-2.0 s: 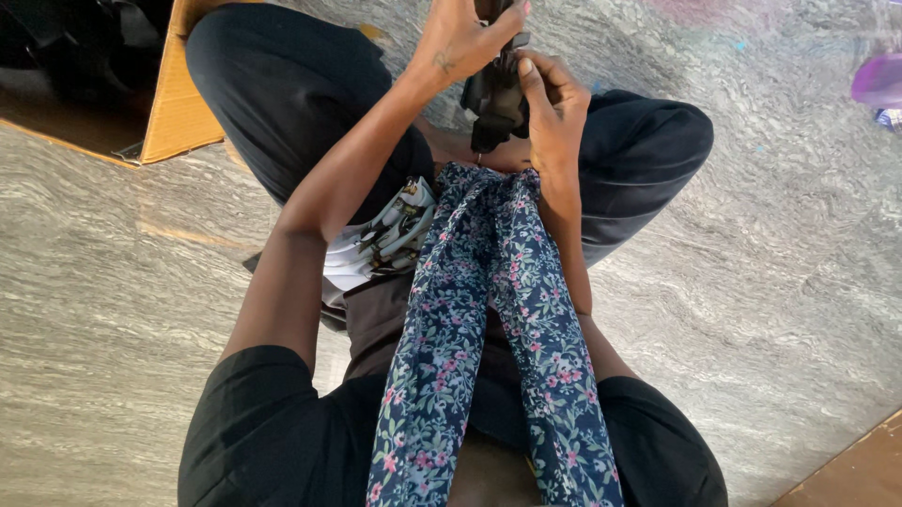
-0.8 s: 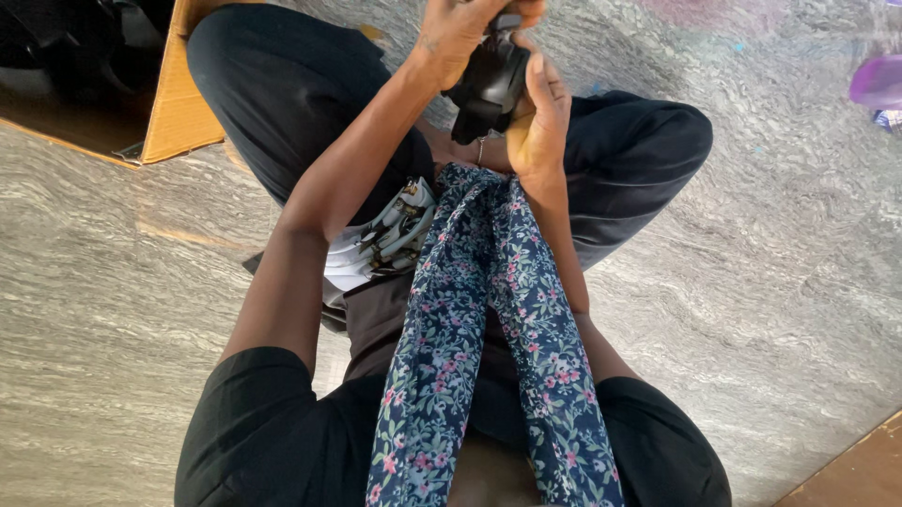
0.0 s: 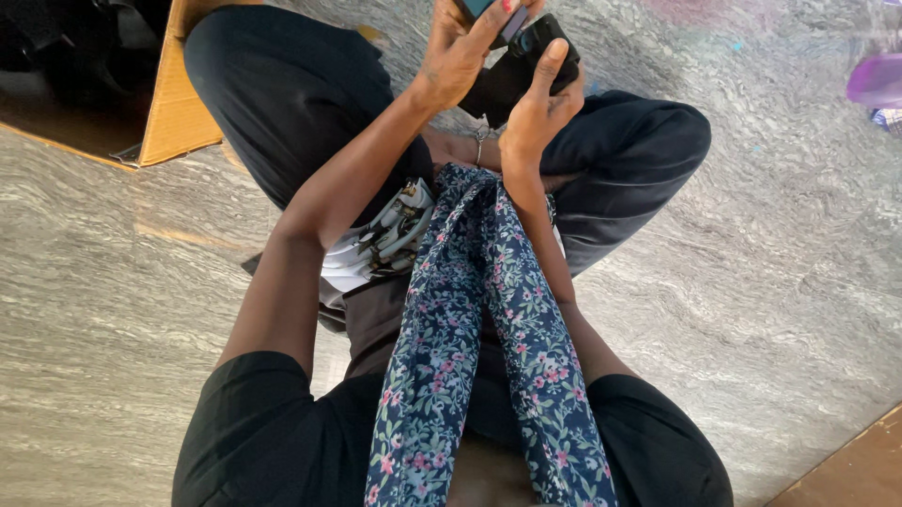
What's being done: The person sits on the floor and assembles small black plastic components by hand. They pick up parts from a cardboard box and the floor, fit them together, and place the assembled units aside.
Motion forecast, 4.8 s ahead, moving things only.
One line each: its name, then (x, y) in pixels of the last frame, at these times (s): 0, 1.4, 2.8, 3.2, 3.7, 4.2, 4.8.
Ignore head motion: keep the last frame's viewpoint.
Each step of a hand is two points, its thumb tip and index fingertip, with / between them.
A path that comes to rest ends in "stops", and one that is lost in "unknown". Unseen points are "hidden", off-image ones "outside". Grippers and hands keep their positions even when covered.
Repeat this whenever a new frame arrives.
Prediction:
black strap mount: (521, 70) (504, 68) (489, 76) (496, 50) (492, 7) (502, 12) (500, 14)
black phone holder clamp: (496, 17) (454, 27) outside outside outside (436, 9) (437, 12)
left hand: (505, 6)/(512, 24) outside outside outside outside outside outside
right hand: (559, 51)/(540, 46) (497, 58)/(508, 48) (505, 39)/(502, 50) (502, 50)/(508, 58) outside (517, 9)/outside (524, 16)/outside

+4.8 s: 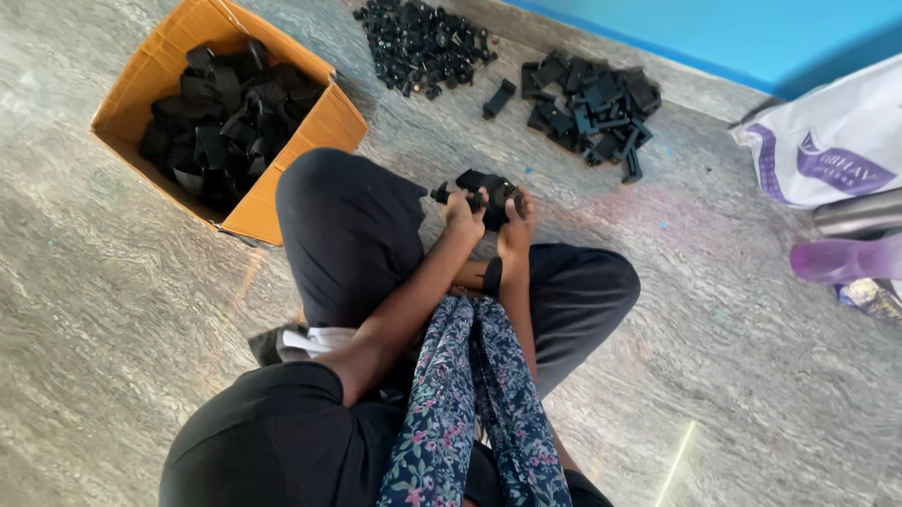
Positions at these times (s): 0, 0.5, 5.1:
black strap mount: (495, 197) (500, 207) (540, 190)
black phone holder clamp: (457, 197) (451, 131) (513, 135)
left hand: (465, 186)/(468, 187) (454, 117)/(462, 128) (545, 210)/(541, 181)

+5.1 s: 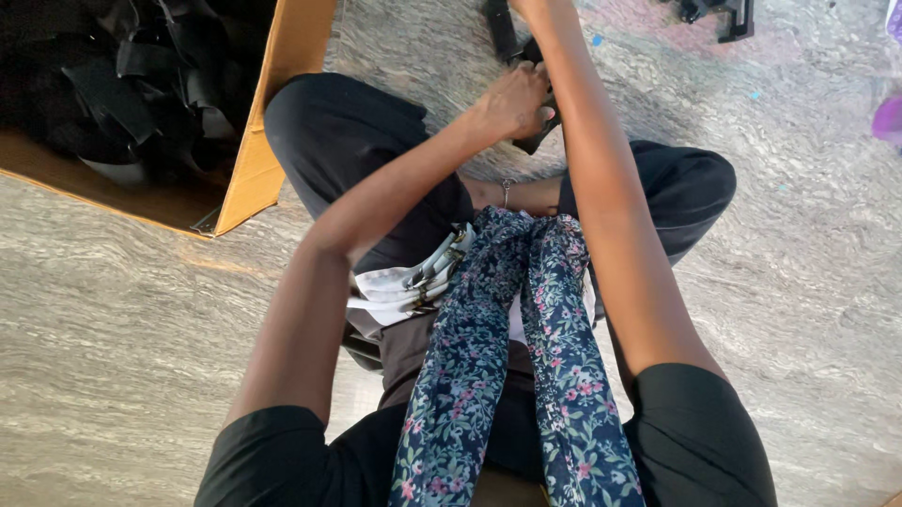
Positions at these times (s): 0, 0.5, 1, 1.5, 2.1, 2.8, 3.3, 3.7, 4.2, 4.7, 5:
black thumb screw: hidden hidden hidden (660, 86) (632, 78) (548, 90) (544, 78) (545, 75) (560, 76) (558, 78) (663, 47)
left hand: (545, 109)/(538, 64) outside outside outside (461, 3)/outside (534, 74)/(529, 75) (533, 63)/(529, 67) (533, 70)/(531, 64) (543, 74)/(543, 64) (533, 55)/(528, 42) (503, 6)/(497, 1)

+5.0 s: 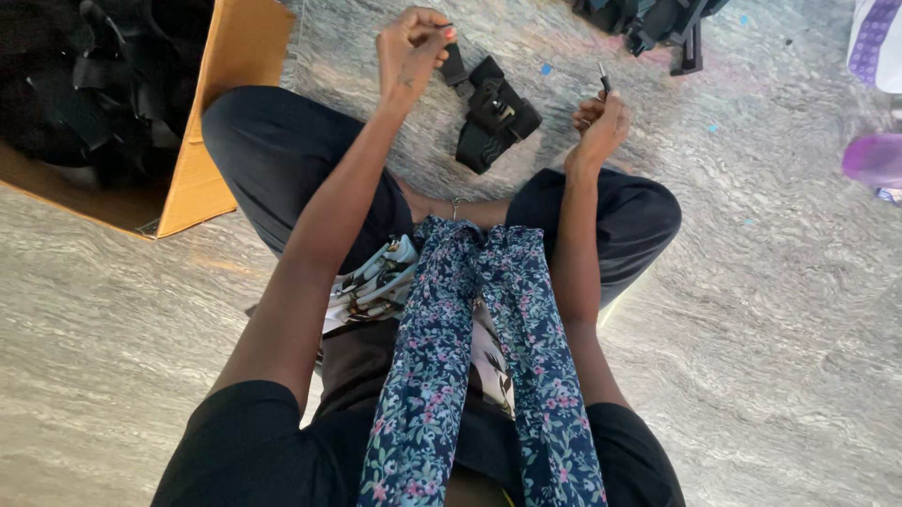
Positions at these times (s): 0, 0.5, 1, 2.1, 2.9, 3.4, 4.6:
black thumb screw: (605, 79) (572, 77) (564, 85) (555, 93) (565, 85) (570, 94) (541, 90)
left hand: (449, 29)/(444, 24) (498, 88)/(498, 77) (436, 61)/(438, 39) (458, 66)/(457, 53) (461, 65)/(460, 53) (568, 20)/(562, 21) outside/(387, 7)
right hand: (616, 93)/(599, 94) (582, 88)/(572, 94) (575, 91)/(565, 100) (573, 89)/(560, 104) (565, 96)/(571, 90) (567, 98)/(578, 95) (563, 81)/(556, 86)

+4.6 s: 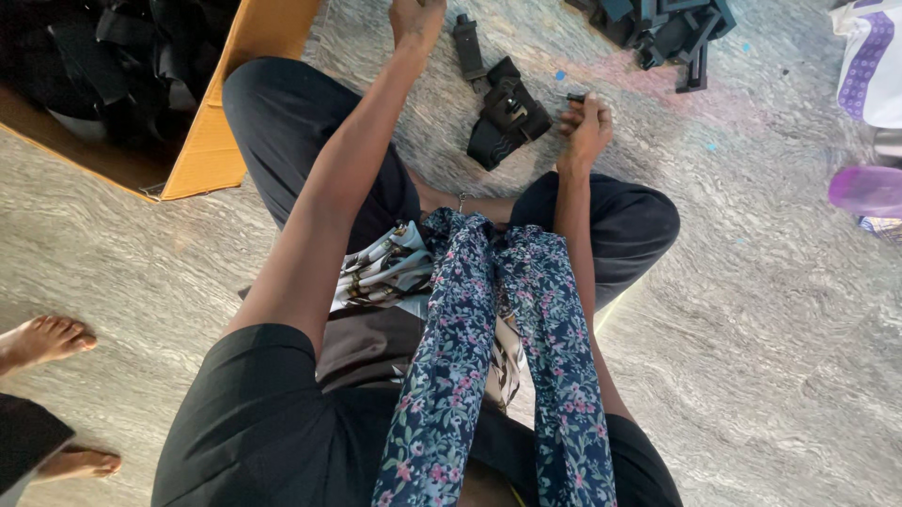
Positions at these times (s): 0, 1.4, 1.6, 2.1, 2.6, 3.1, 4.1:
black thumb screw: (576, 99) (557, 76) stops
small black mount adapter: hidden hidden outside (512, 63) (527, 103) (534, 104) (527, 114)
left hand: outside/(431, 6) outside outside (502, 73)/(508, 59) (523, 120)/(524, 89) (521, 114)/(526, 87) (520, 119)/(524, 106)
right hand: (593, 95)/(585, 101) (579, 97)/(583, 93) (581, 91)/(586, 87) (539, 112)/(544, 102) (530, 118)/(542, 102) (527, 120)/(543, 116) (532, 123)/(535, 110)

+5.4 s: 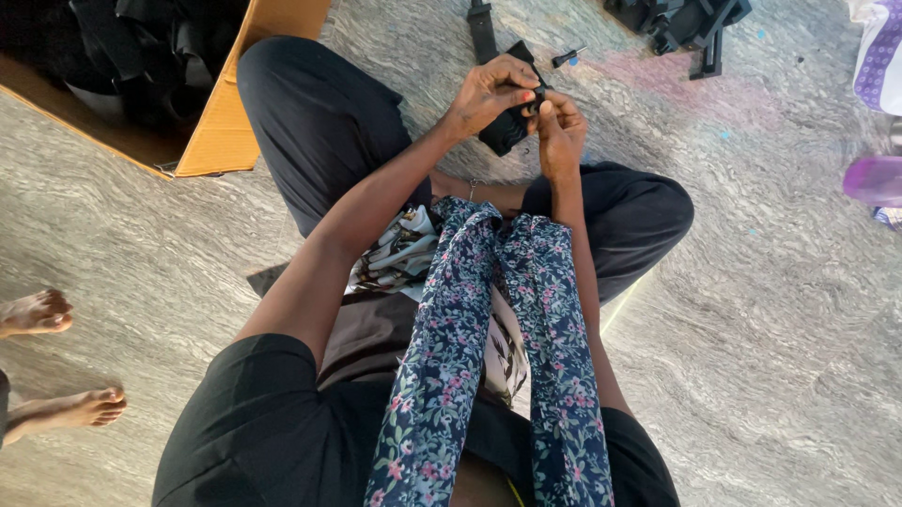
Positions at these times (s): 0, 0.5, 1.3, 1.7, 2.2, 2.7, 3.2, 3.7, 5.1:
left hand: (528, 95)/(532, 86) (531, 100)/(531, 85) (532, 96)/(528, 96) (533, 104)/(523, 91) (535, 106)/(525, 91) (526, 100)/(535, 88) (537, 105)/(539, 83) (535, 120)/(543, 110) (533, 116)/(529, 108)
right hand: (545, 103)/(539, 93) (546, 105)/(542, 99) (545, 103)/(543, 101) (543, 105)/(543, 105) (549, 103)/(545, 109) (547, 104)/(545, 112) (558, 100)/(551, 90) (561, 100)/(549, 100) (550, 100)/(546, 98)

